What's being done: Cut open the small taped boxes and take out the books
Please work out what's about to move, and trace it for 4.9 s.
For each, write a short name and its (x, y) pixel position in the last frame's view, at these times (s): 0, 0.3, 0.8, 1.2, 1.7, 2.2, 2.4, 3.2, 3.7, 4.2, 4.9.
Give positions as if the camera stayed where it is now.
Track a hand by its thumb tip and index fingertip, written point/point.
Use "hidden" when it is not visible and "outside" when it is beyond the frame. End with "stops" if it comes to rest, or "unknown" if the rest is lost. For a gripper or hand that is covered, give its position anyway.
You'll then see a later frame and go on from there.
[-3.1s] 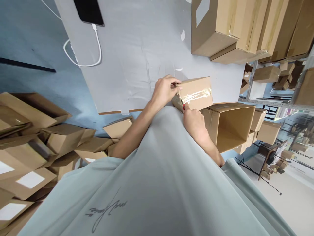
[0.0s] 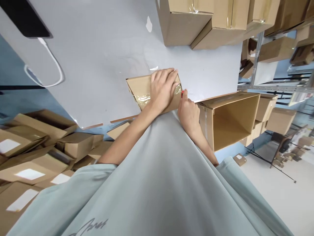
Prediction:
small taped cardboard box: (155, 93) (154, 94) (155, 94) (151, 96) (141, 96) (176, 82) (176, 80) (170, 80) (174, 80) (164, 84) (179, 77)
red and black utility knife: (183, 94) (183, 95) (185, 106) (199, 99) (172, 90) (201, 77) (196, 77) (162, 85) (190, 80) (210, 78) (204, 77)
left hand: (181, 82)/(180, 72) (184, 84)/(182, 77) (182, 88)/(186, 76) (177, 89)/(179, 78) (108, 92)/(105, 76) (148, 85)/(146, 72) (157, 91)/(150, 75) (158, 93)/(155, 79) (157, 94)/(151, 79) (147, 94)/(138, 80) (161, 88)/(153, 75)
right hand: (184, 102)/(185, 90) (185, 101)/(186, 92) (186, 111)/(187, 105) (195, 96)/(193, 99) (165, 85)/(170, 91) (199, 78)/(198, 77) (193, 80)/(191, 75) (161, 86)/(163, 86) (186, 81)/(189, 83) (205, 82)/(204, 82) (197, 79)/(201, 86)

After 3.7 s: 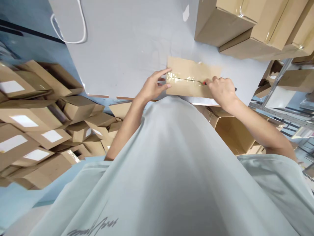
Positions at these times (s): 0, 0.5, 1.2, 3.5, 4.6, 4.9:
small taped cardboard box: (193, 79) (182, 79) (198, 77) (194, 78) stops
red and black utility knife: (208, 83) (227, 88) (223, 85) (178, 82) (221, 96) (219, 90)
left hand: (172, 86)/(171, 70) (162, 83)/(158, 67) (176, 81)/(173, 66) (182, 65)/(187, 63) (213, 89)/(219, 84) (210, 88)/(215, 83)
right hand: (204, 82)/(206, 86) (221, 89)/(221, 90) (216, 85)/(217, 93) (175, 90)/(182, 83) (219, 99)/(223, 88) (219, 92)/(219, 81)

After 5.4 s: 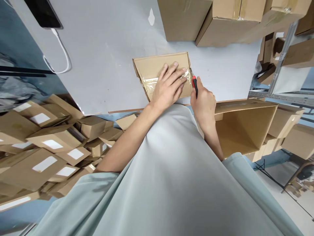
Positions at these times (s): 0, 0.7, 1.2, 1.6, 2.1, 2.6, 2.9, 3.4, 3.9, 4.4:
small taped cardboard box: (163, 77) (170, 84) (173, 86) (172, 87) (151, 85) (148, 84) (159, 81) (155, 82) (155, 82) (157, 82)
red and black utility knife: (195, 85) (196, 90) (196, 98) (198, 107) (202, 91) (186, 80) (191, 79) (152, 89) (138, 89) (181, 86)
left hand: (185, 86)/(190, 80) (188, 90)/(194, 86) (190, 92)/(196, 88) (189, 93)/(195, 91) (156, 96)/(158, 81) (127, 98)/(116, 82) (134, 86)/(130, 81) (134, 86)/(127, 83) (138, 92)/(130, 81) (133, 86)/(124, 78)
right hand: (194, 90)/(197, 77) (192, 94)/(195, 91) (191, 104)/(197, 99) (195, 113)/(198, 106) (200, 91)/(197, 91) (183, 79)/(183, 82) (188, 79)/(188, 81) (153, 92)/(152, 84) (134, 91)/(144, 90) (176, 89)/(183, 90)

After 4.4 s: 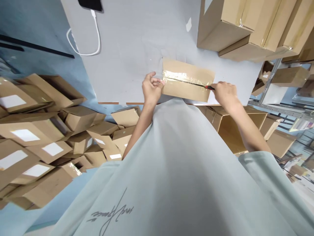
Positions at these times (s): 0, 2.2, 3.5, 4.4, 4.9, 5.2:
small taped cardboard box: (187, 81) (186, 74) (187, 76) (185, 80) (187, 81) (192, 72)
small pink book: hidden (181, 79) (181, 79) (180, 79) (186, 78) (199, 71)
left hand: (167, 82)/(158, 73) (176, 96)/(155, 78) (175, 84)/(180, 77) (181, 82)/(178, 76) (177, 80)/(180, 78) (191, 77)/(183, 75)
right hand: (208, 89)/(210, 91) (213, 54)/(208, 55) (204, 88)/(202, 75) (204, 89)/(201, 78) (204, 89)/(202, 78) (214, 87)/(215, 72)

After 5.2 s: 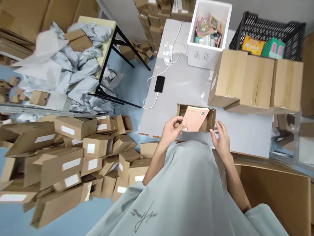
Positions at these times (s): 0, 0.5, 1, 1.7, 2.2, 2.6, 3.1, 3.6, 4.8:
small pink book: (195, 119) (195, 107) (203, 75) (192, 55) (221, 65) (216, 51) (230, 58) (218, 54) (223, 56)
left hand: (188, 123)/(185, 122) (186, 110)/(183, 109) (181, 67)/(185, 57) (188, 74)/(186, 69) (199, 74)/(193, 61) (201, 73)/(201, 71) (194, 66)/(197, 64) (205, 72)/(199, 86) (202, 82)/(203, 74)
right hand: (211, 130)/(213, 120) (203, 118)/(204, 116) (233, 77)/(220, 71) (201, 88)/(205, 68) (231, 81)/(223, 75) (222, 81)/(232, 64) (232, 77)/(221, 75) (231, 79)/(232, 69) (204, 87)/(211, 67)

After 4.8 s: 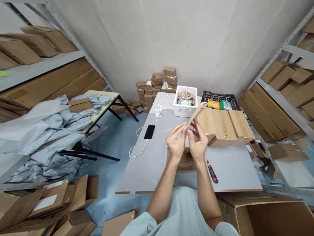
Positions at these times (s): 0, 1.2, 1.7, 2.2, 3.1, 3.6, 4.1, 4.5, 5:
small taped cardboard box: (186, 161) (186, 161) (186, 161) (186, 161) outside hidden hidden hidden hidden
small pink book: (194, 117) (193, 124) (188, 116) hidden hidden hidden hidden hidden hidden
left hand: (187, 128)/(187, 124) (183, 125)/(183, 123) (184, 116)/(182, 114) (160, 137)/(160, 140) outside unknown
right hand: (189, 130)/(191, 120) (199, 126)/(198, 122) (194, 116)/(195, 118) (208, 147)/(206, 148) (149, 199)/(149, 191) outside (94, 234)/(100, 231) (184, 179)/(183, 179) (244, 152)/(243, 152)

